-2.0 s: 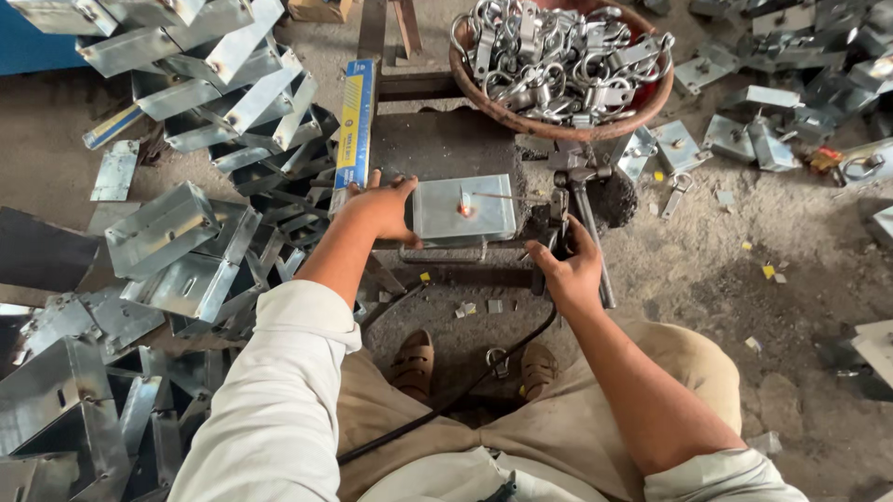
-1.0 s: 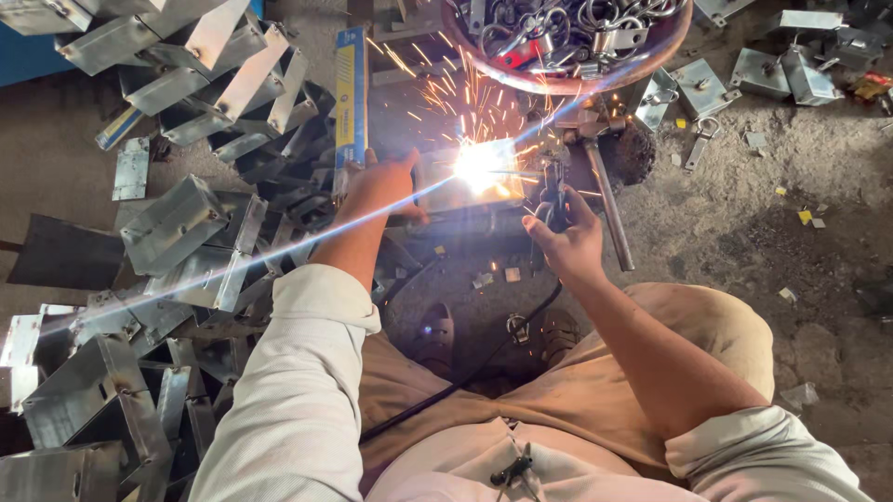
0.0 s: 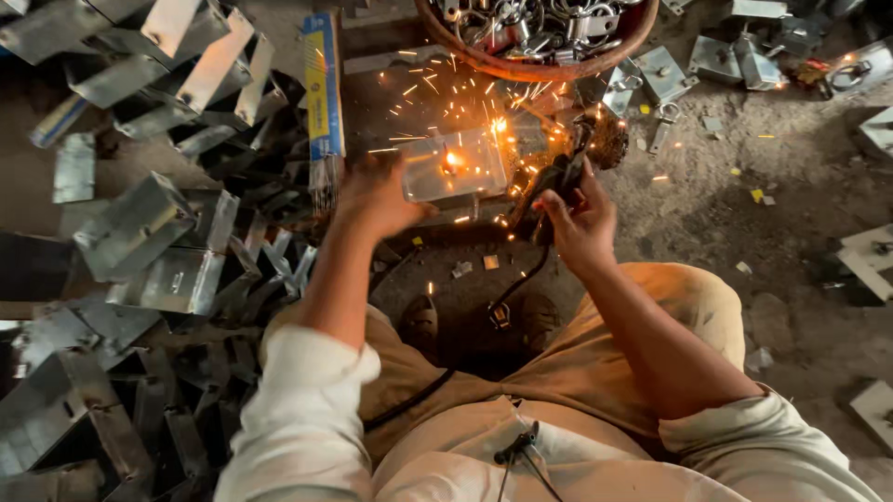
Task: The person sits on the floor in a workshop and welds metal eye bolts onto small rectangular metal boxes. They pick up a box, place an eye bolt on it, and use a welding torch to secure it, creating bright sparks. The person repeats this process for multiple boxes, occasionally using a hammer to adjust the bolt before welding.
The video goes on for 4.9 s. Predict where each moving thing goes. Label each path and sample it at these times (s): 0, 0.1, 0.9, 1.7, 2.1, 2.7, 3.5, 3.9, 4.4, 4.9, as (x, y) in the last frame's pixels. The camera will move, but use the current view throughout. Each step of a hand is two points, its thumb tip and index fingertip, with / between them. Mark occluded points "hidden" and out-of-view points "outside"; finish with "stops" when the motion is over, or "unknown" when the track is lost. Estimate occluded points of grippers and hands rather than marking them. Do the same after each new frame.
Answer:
rectangular metal box: (453, 165) (453, 165) (453, 165) (453, 165) (453, 165) (453, 165) (474, 168) (428, 180) outside outside
black welding electrode holder: (555, 188) (545, 197) (388, 256) (388, 254) (391, 252) (392, 242) (791, 353) (774, 386) (815, 356) (815, 356)
left hand: (437, 223)/(414, 147) (479, 285)/(469, 237) (560, 324)/(575, 297) (552, 316)/(569, 300) (542, 313)/(561, 302) (540, 315)/(551, 293) (440, 226)/(428, 139) (422, 219)/(458, 164) outside (423, 287)/(414, 256)
right hand: (542, 195)/(560, 163) (536, 215)/(562, 168) (436, 265)/(430, 224) (433, 261)/(431, 217) (434, 260)/(435, 215) (438, 247)/(441, 205) (797, 349)/(790, 337) (755, 376)/(735, 376) (784, 382)/(773, 404) (856, 277)/(839, 297)

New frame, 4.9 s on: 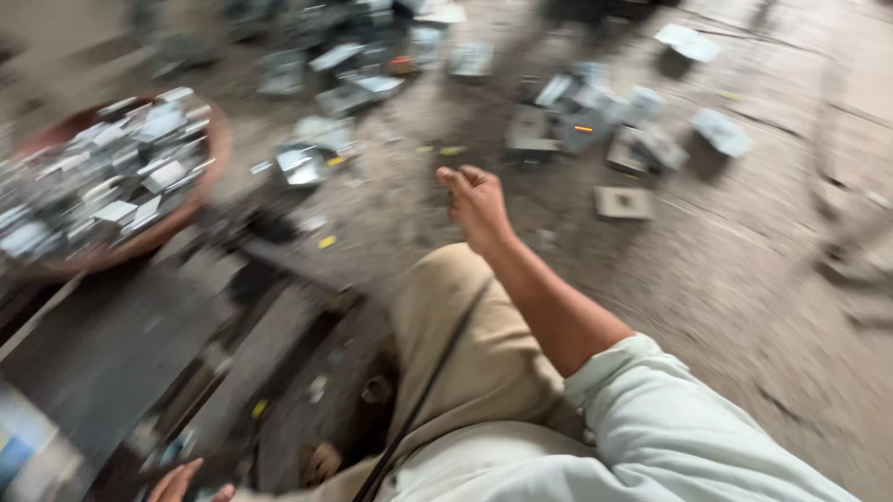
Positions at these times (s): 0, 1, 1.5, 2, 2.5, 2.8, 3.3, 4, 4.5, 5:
rectangular metal box: hidden outside outside (192, 378) (207, 388) (207, 388) (207, 388) (208, 378) (210, 377) (220, 377)
metal eye bolt with ring: hidden hidden hidden hidden hidden (128, 225) (222, 342) (175, 366) (180, 362) (185, 360)
metal-handled hammer: (286, 265) (286, 265) (286, 265) (286, 265) (286, 265) (286, 265) (286, 265) (291, 226) (187, 245) (270, 351)
left hand: (234, 473)/(204, 458) outside outside (230, 347)/(228, 363) (165, 247)/(145, 260) (152, 225)/(127, 231) (201, 328)/(209, 330) (143, 353)/(149, 349) (144, 349)/(148, 350) (130, 354)/(131, 347)
right hand: (448, 172)/(455, 190) (294, 270)/(297, 259) (291, 267)/(282, 242) (276, 283)/(269, 253) (274, 347)/(254, 317) (278, 331)/(258, 297) (270, 353)/(278, 343) (325, 253)/(314, 218) (257, 287)/(251, 269) (330, 378)/(311, 351)

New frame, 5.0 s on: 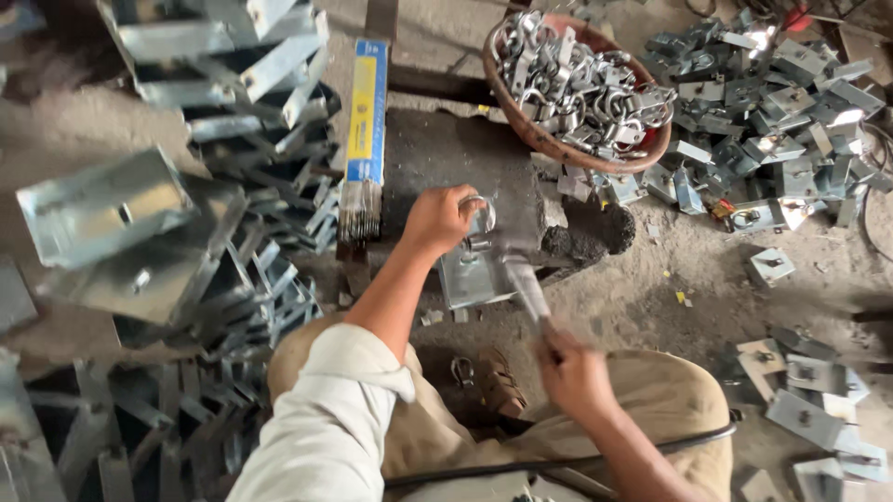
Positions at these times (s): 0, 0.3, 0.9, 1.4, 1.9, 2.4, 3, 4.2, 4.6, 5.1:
black welding electrode holder: (734, 417) (734, 417) (734, 417) (734, 417) (734, 417) (734, 417) (734, 417) (734, 417) (734, 417) (681, 419)
rectangular metal box: (473, 259) (465, 252) (467, 248) (468, 247) (468, 251) (466, 255) (464, 253) (460, 258) (469, 226) (465, 214)
metal eye bolt with ring: (477, 227) (467, 218) (477, 245) (478, 247) (471, 225) (467, 230) (459, 225) (457, 243) (462, 215) (451, 213)
metal-handled hammer: (527, 290) (594, 246) (586, 255) (599, 254) (588, 260) (570, 278) (545, 303) (595, 250) (604, 261) (601, 267)
left hand: (469, 189)/(469, 185) (464, 192)/(465, 165) (486, 233)/(490, 227) (481, 223)/(485, 217) (473, 196)/(469, 190) (467, 201)/(465, 197) (463, 197)/(460, 189) (448, 219)/(445, 203) (463, 283)/(468, 258) (453, 206)/(448, 203)
right hand: (536, 352)/(544, 322) (595, 317)/(607, 280) (586, 323)/(598, 290) (593, 320)/(606, 288) (588, 323)/(603, 294) (680, 325)/(684, 306) (553, 340)/(562, 324) (595, 291)/(606, 264) (585, 289)/(606, 266) (673, 388)/(671, 402)

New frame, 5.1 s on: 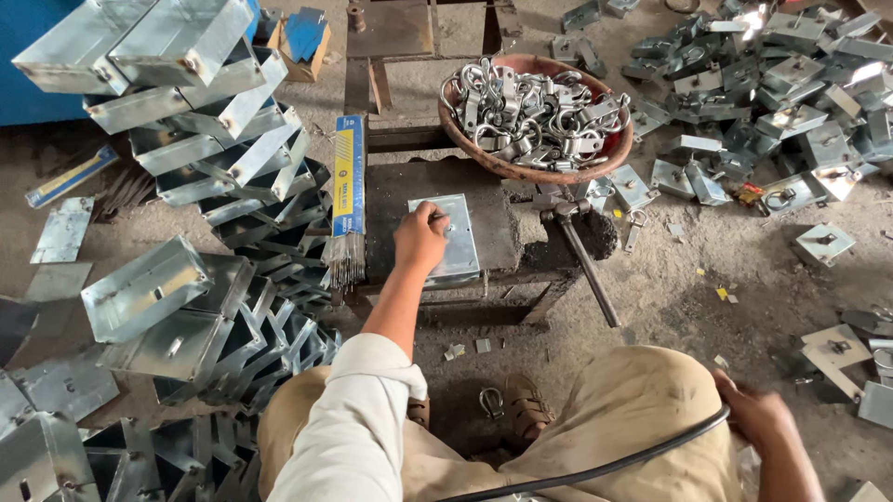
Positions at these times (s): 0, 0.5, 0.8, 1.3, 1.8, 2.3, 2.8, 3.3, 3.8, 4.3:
black welding electrode holder: (726, 397) (720, 359) (762, 230) (541, 245) (510, 251) (503, 251) (504, 251) (502, 252) (500, 255) (510, 250)
left hand: (444, 219)/(440, 218) (434, 213)/(432, 206) (433, 212)/(432, 208) (423, 210)/(423, 206) stops
right hand: (717, 367)/(723, 383) (735, 354)/(742, 344) (811, 233)/(762, 225) (514, 267)/(540, 250) (477, 279)/(502, 258) (471, 278)/(494, 261) (468, 281)/(490, 257) (467, 281)/(491, 260) (467, 285)/(485, 266) (473, 276)/(495, 259)

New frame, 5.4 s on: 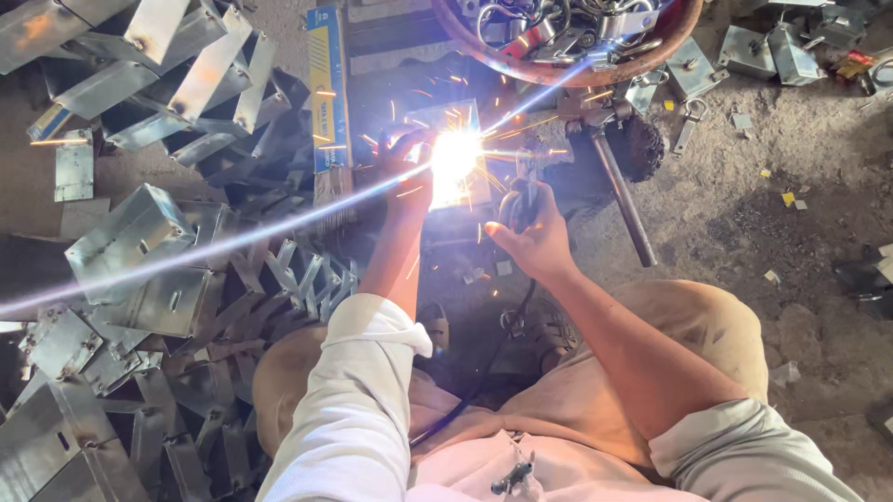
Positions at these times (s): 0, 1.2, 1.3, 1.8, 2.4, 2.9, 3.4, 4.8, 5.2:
black welding electrode holder: (520, 205) (517, 203) (518, 201) (554, 180) (591, 173) (585, 188) (620, 177) (558, 206) (560, 205)
rectangular metal box: (449, 153) (449, 153) (449, 153) (449, 153) (458, 159) (444, 165) (446, 162) (467, 167) (468, 166)
metal eye bolt with ring: hidden hidden hidden (449, 144) (465, 150) (455, 199) (450, 192) hidden hidden
left hand: (434, 143)/(433, 135) (437, 143)/(428, 139) (438, 146)/(429, 140) (436, 140)/(431, 137) (505, 199)/(419, 181) (394, 219)/(466, 200) (408, 210)/(446, 190) (423, 223)/(405, 140) (424, 223)/(407, 142)
right hand: (491, 224)/(517, 190) (489, 226)/(519, 194) (488, 225)/(518, 193) (515, 195)/(552, 170) (565, 201)/(617, 150) (563, 227)/(606, 171) (602, 211)/(646, 165) (550, 226)/(563, 188) (549, 226)/(565, 186)

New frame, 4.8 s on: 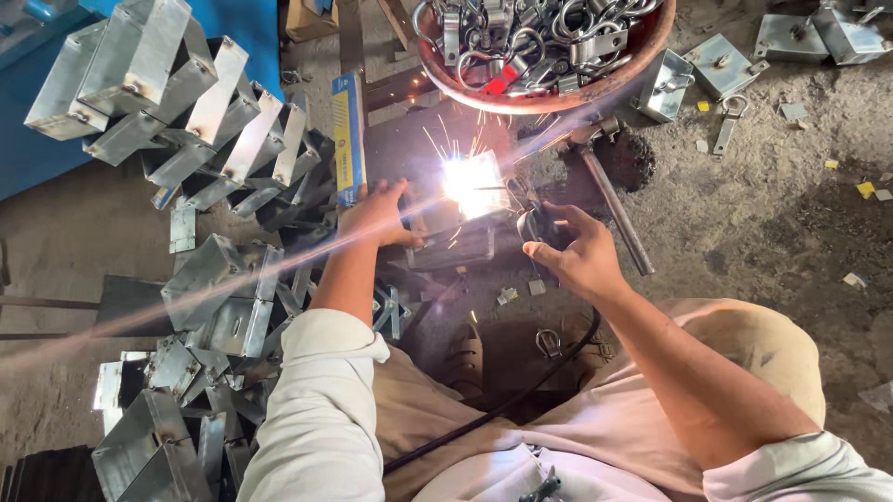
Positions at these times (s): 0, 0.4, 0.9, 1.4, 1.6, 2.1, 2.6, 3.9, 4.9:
black welding electrode holder: (539, 226) (541, 225) (542, 225) (556, 228) (553, 217) (450, 313) (432, 293) (435, 282) (730, 179)
left hand: (420, 252)/(401, 177) (422, 252)/(404, 179) (421, 250)/(403, 176) (425, 245)/(406, 174) (441, 248)/(408, 184) (568, 356)/(576, 327) (590, 349)/(601, 319) (585, 360)/(593, 321) (514, 304)/(527, 277)
right hand: (528, 247)/(545, 207) (529, 247)/(547, 205) (529, 249)/(546, 210) (536, 241)/(543, 210) (553, 234)/(563, 181) (467, 338)/(447, 301) (442, 315)/(430, 279) (442, 301)/(432, 263) (771, 175)/(729, 147)

